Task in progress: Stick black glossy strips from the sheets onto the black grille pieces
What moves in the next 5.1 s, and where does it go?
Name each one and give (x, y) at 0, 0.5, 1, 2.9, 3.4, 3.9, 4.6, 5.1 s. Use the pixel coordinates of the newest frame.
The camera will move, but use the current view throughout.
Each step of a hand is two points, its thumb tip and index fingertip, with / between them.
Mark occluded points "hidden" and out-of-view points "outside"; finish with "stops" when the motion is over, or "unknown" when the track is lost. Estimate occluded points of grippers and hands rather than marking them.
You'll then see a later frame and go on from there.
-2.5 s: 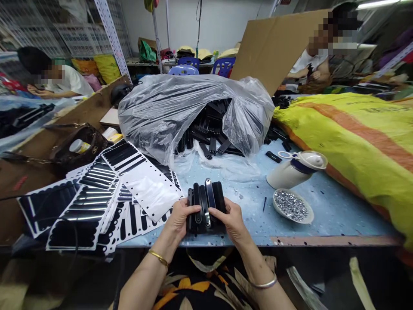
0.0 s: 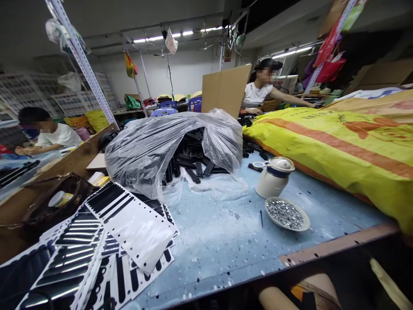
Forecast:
black grille piece: hidden hidden hidden hidden hidden hidden (185, 159) (200, 207)

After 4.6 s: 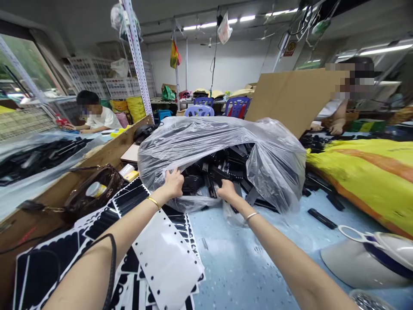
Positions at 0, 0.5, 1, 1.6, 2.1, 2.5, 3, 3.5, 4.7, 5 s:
black grille piece: (219, 176) (232, 247) (243, 261) (250, 285) (251, 289) (245, 299) (236, 263) (244, 307) outside outside
black grille piece: hidden (225, 233) (223, 239) (232, 255) (236, 254) (236, 254) (236, 255) (244, 296) stops
black grille piece: hidden hidden hidden hidden hidden hidden hidden hidden (267, 256) (260, 291)
left hand: (179, 191)/(184, 182) (217, 226)/(219, 215) (211, 239)/(218, 244) (231, 248)/(233, 251) (233, 267)/(228, 266) outside/(223, 301) (219, 270)/(214, 250) (218, 260)/(219, 247) (233, 242)/(234, 222) (240, 277)/(246, 275)
right hand: (211, 186)/(214, 185) (235, 261)/(239, 256) (261, 271)/(255, 255) (271, 292)/(264, 285) (271, 284)/(271, 296) outside/(261, 288) (251, 263)/(247, 237) (260, 304)/(255, 273) (273, 270)/(267, 266) outside

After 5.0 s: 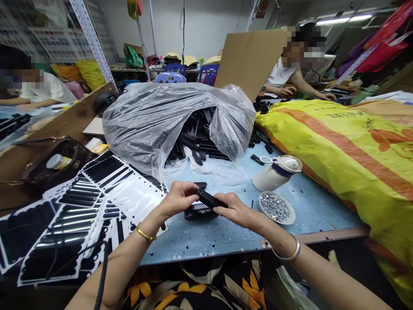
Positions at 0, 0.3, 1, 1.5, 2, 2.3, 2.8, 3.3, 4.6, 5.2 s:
black grille piece: (197, 208) (197, 208) (201, 205) (202, 207) (206, 208) (202, 203) stops
black grille piece: (196, 186) (196, 186) (196, 186) (200, 199) (205, 200) (202, 196) stops
black grille piece: (210, 201) (207, 237) (203, 218) (205, 220) (207, 222) (203, 216) (204, 215) (204, 215) (200, 214) (204, 216)
black grille piece: hidden hidden hidden hidden (197, 158) (198, 157) (206, 182) (203, 227) (200, 220) (204, 224)
left hand: (198, 196)/(202, 194) (188, 237)/(193, 236) (189, 225)/(187, 200) (187, 224)/(183, 193) (200, 229)/(201, 197) (198, 233)/(197, 195) (191, 175)/(190, 172) (201, 211)/(195, 194) (184, 226)/(188, 208) (188, 195)/(189, 187)
right hand: (215, 208)/(218, 211) (220, 235)/(220, 232) (207, 191)/(206, 181) (211, 200)/(205, 199) (206, 173)/(205, 173) (195, 163)/(201, 164) (218, 185)/(217, 192) (208, 246)/(203, 238) (216, 225)/(214, 216) (214, 187)/(208, 191)

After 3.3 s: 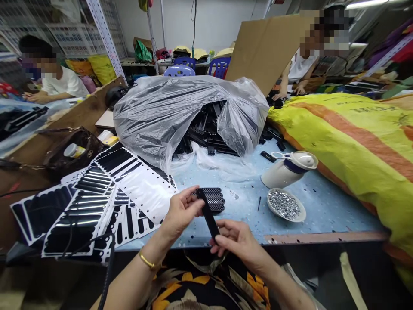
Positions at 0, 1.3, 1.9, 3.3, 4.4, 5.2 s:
black grille piece: (215, 208) (205, 206) (209, 209) stops
mostly peeled white sheet with black strips: (136, 179) (136, 179) (136, 179) (134, 179) (130, 186) (133, 186)
left hand: (207, 202)/(201, 187) (190, 217)/(193, 201) (194, 188)/(195, 181) (166, 196)/(156, 175) (158, 205)/(159, 197) unknown
right hand: (213, 236)/(208, 229) (221, 218)/(219, 210) (220, 181)/(214, 186) (214, 189)/(214, 189) (275, 205)/(279, 201) (284, 198)/(281, 204)

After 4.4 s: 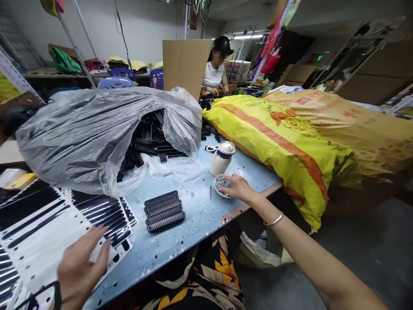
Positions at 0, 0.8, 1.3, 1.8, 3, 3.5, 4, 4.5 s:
black grille piece: (163, 206) (163, 206) (163, 206) (163, 206) (172, 205) (168, 207) stops
black grille piece: (161, 199) (161, 199) (161, 199) (161, 199) (171, 199) (167, 200) stops
black grille piece: (165, 219) (165, 219) (165, 219) (165, 219) (174, 217) (170, 223) stops
black grille piece: (166, 225) (166, 225) (166, 225) (166, 225) (175, 224) (171, 230) stops
mostly peeled white sheet with black strips: (42, 237) (53, 235) stops
pinch of small silver metal rings: hidden hidden hidden hidden (214, 181) (158, 206) (161, 204) (161, 207)
right hand: (221, 188)/(223, 183) (225, 179)/(225, 185) unknown

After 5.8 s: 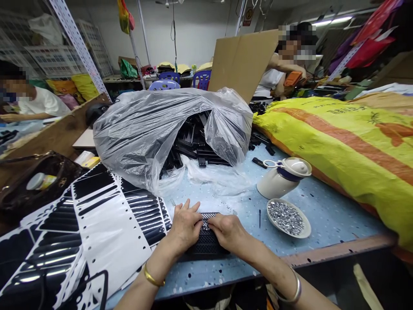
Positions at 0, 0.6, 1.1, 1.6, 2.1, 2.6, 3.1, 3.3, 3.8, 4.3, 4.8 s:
left hand: (199, 223)/(205, 225) (197, 220)/(204, 222) (191, 217)/(198, 218) (184, 225)/(196, 215) stops
right hand: (211, 223)/(208, 230) (221, 215)/(213, 214) (230, 226)/(212, 216) (232, 223)/(218, 218) (224, 219)/(214, 215) (219, 215)/(218, 220) (220, 213)/(219, 220) (217, 214)/(215, 220) (234, 231)/(215, 217) (238, 236)/(218, 217) (237, 234)/(217, 214)

